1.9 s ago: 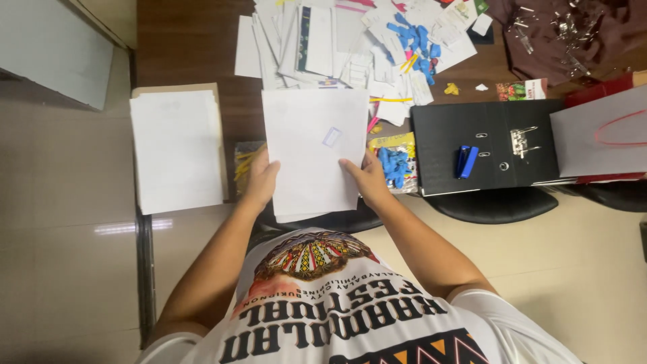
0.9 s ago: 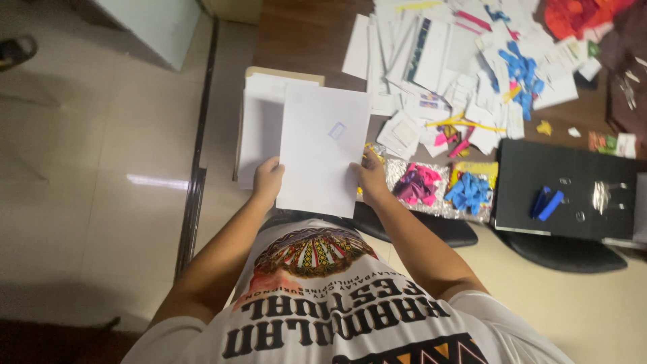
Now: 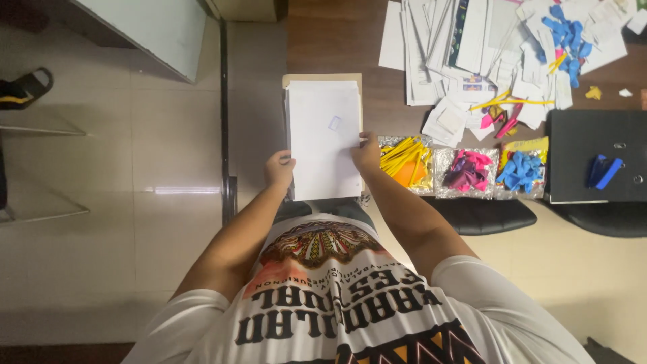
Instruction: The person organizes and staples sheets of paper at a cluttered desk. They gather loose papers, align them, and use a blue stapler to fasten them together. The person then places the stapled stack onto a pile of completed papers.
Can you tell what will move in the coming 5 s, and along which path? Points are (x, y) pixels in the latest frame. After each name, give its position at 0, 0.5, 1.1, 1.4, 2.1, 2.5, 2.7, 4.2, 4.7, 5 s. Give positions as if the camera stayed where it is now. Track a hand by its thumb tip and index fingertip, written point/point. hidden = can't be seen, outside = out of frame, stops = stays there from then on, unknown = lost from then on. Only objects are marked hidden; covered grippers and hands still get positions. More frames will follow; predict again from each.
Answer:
stapled white papers with a tilted blue stamp: (325, 140) (332, 142) (341, 147) (344, 136) stops
blank white sheet: hidden hidden hidden hidden hidden hidden hidden (466, 72) (469, 113) (433, 133)
left hand: (294, 162)/(290, 153) (297, 160)/(287, 154) (314, 162)/(294, 157) (323, 163)/(322, 151) (350, 162)/(355, 156) (395, 139)/(398, 133) (402, 132)/(405, 125) (405, 126)/(406, 121) (418, 136)/(413, 119) (403, 145)/(402, 137)
right hand: (353, 149)/(361, 136) (359, 146)/(367, 133) (367, 153)/(375, 139) (385, 157)/(390, 143) (426, 165)/(426, 157) (460, 140)/(457, 133) (448, 113)/(447, 106) (477, 120)/(474, 111) (506, 139)/(492, 122) (480, 128)/(473, 115)

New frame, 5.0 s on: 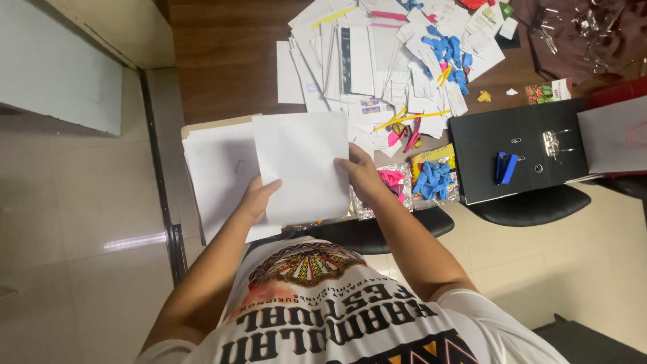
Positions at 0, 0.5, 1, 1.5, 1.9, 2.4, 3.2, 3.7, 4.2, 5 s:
blank white sheet: (302, 168) (296, 173) (260, 165) (257, 164) (258, 165) (259, 166) (278, 154) (268, 156) (233, 140) hidden
creased white sheet with a blue stamp: hidden hidden (320, 90) (320, 90) (320, 87) (325, 82) (371, 75) (357, 109) (282, 164) (286, 196)
left hand: (280, 182)/(283, 173) (272, 186)/(271, 177) (240, 181)/(240, 174) (237, 179)/(237, 173) (237, 181)/(239, 176) (239, 182)/(240, 177) (260, 171)/(260, 163) (243, 165)/(245, 159) (250, 176)/(253, 163) (244, 216)/(261, 193)
right hand: (337, 160)/(332, 147) (338, 134)/(335, 133) (328, 139)/(327, 120) (334, 135)/(326, 116) (334, 130)/(324, 116) (339, 107)/(346, 108) (401, 100)/(409, 101) (378, 165)/(384, 153) (322, 194)/(334, 178) (322, 184)/(318, 169)

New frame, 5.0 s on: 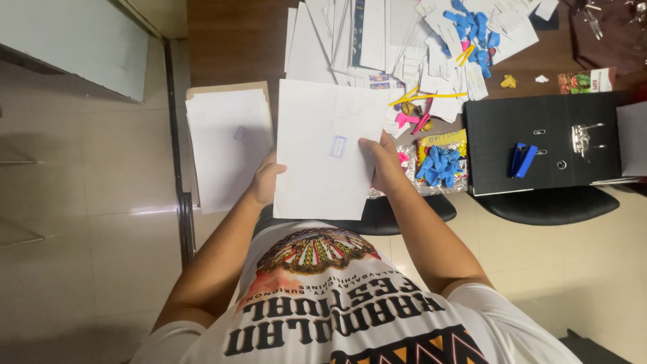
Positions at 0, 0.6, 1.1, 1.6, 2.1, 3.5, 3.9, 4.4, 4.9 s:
creased white sheet with a blue stamp: (328, 150) (356, 160) (451, 168) (470, 153) (466, 147) (457, 152) (456, 155) (483, 159) (484, 148)
blue stapler: (523, 160) (523, 160) (523, 160) (543, 143) (540, 144) (554, 120) (558, 124) (565, 145) (526, 167)
left hand: (283, 167)/(300, 148) (324, 172)/(328, 158) (412, 173)/(408, 162) (438, 167)/(433, 158) (435, 163)/(430, 154) (423, 169)/(419, 161) (421, 171)/(420, 162) (445, 172)/(444, 161) (450, 169)/(445, 159)
right hand: (362, 142)/(359, 127) (393, 158)/(395, 143) (483, 170)/(482, 154) (536, 152)/(558, 144) (535, 150)/(530, 155) (577, 121)/(556, 105) (577, 131)/(554, 113) (589, 136)/(559, 128) (517, 170)/(521, 171)

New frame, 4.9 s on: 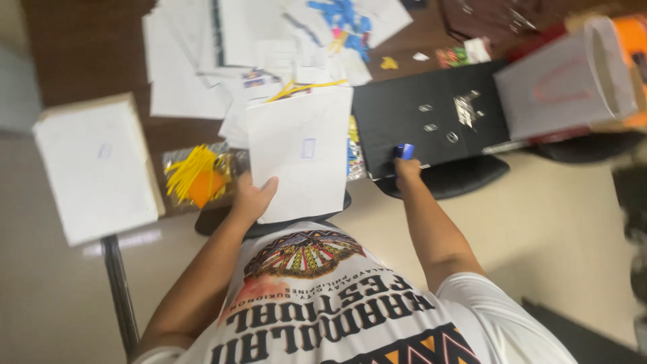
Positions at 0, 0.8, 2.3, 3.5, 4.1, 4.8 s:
creased white sheet with a blue stamp: (299, 154) (243, 164) (102, 161) (107, 158) (116, 157) (116, 157)
blue stapler: (404, 154) (427, 131) stops
left hand: (276, 179)/(273, 168) (223, 192)/(220, 182) (80, 206)/(82, 188) (82, 197)/(69, 181) (112, 193)/(113, 175) (195, 143)/(194, 127)
right hand: (394, 158)/(401, 159) (318, 150)/(325, 135) (144, 181)/(146, 149) (146, 176)/(160, 157) (194, 182)/(199, 166) (248, 128)/(247, 119)

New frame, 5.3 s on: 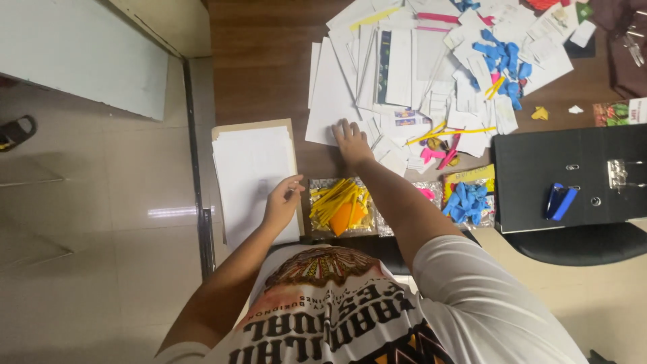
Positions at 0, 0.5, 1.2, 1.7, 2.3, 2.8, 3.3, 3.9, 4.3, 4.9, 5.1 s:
blank white sheet: (336, 101) (343, 85) (315, 156) (316, 167) (284, 154) (281, 157) (281, 155) (279, 159) (273, 164) (273, 172) (274, 174)
printed white sheet with a blue stamp: hidden hidden hidden hidden (340, 99) (346, 97) (347, 91) (311, 79) (314, 70) stops
left hand: (300, 192)/(302, 177) (301, 189)/(306, 177) (299, 178)/(306, 167) (287, 199)/(293, 182) (256, 186)/(256, 170) (255, 185)/(252, 170) (254, 188)/(252, 173) (251, 192)/(249, 175) (246, 195)/(245, 179) (242, 197)/(240, 182) (241, 199)/(240, 186)
right hand: (350, 148)/(334, 123) (367, 118)/(366, 105) (340, 230)/(323, 208) (340, 191)/(349, 169) (339, 144)/(344, 137) (352, 144)/(350, 123) (365, 126)/(369, 118) (329, 121)/(329, 112) (325, 112)/(325, 98) (328, 115)/(333, 123) (333, 115)/(332, 119)

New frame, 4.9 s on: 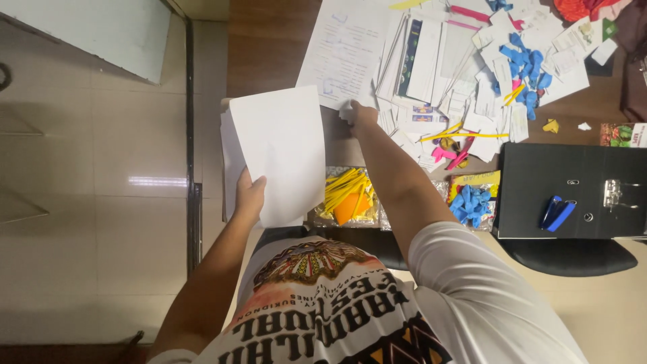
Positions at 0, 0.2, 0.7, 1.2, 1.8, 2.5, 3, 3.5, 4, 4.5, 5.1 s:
blank white sheet: (282, 154) (283, 156) (283, 155) (312, 134) (376, 131) hidden hidden hidden hidden hidden hidden
printed white sheet with a blue stamp: (346, 53) (344, 53) (348, 51) (524, 161) (503, 245) (434, 199) (416, 202) (422, 200) (480, 221) (509, 224) (484, 213)
blue stapler: (557, 214) (557, 214) (557, 214) (557, 214) (557, 214) (557, 214) (557, 214) (557, 214) (557, 214) (571, 218) (557, 218)
left hand: (264, 177)/(262, 162) (263, 180)/(261, 166) (265, 179)/(264, 163) (290, 164)/(289, 149) (340, 153)/(346, 145) (376, 198)/(379, 192) (366, 203)/(371, 198) (378, 203)/(381, 192) (433, 222)/(435, 206) (468, 235)/(469, 217) (446, 231)/(445, 213)
right hand: (351, 101)/(354, 110) (355, 102)/(353, 106) (385, 101)/(383, 102) (501, 158)/(513, 143) (640, 255)/(643, 262) (521, 166)/(528, 161) (503, 167)/(522, 148) (459, 208)/(469, 196) (507, 240)/(524, 217) (558, 218)/(578, 214) (543, 213)/(542, 215)

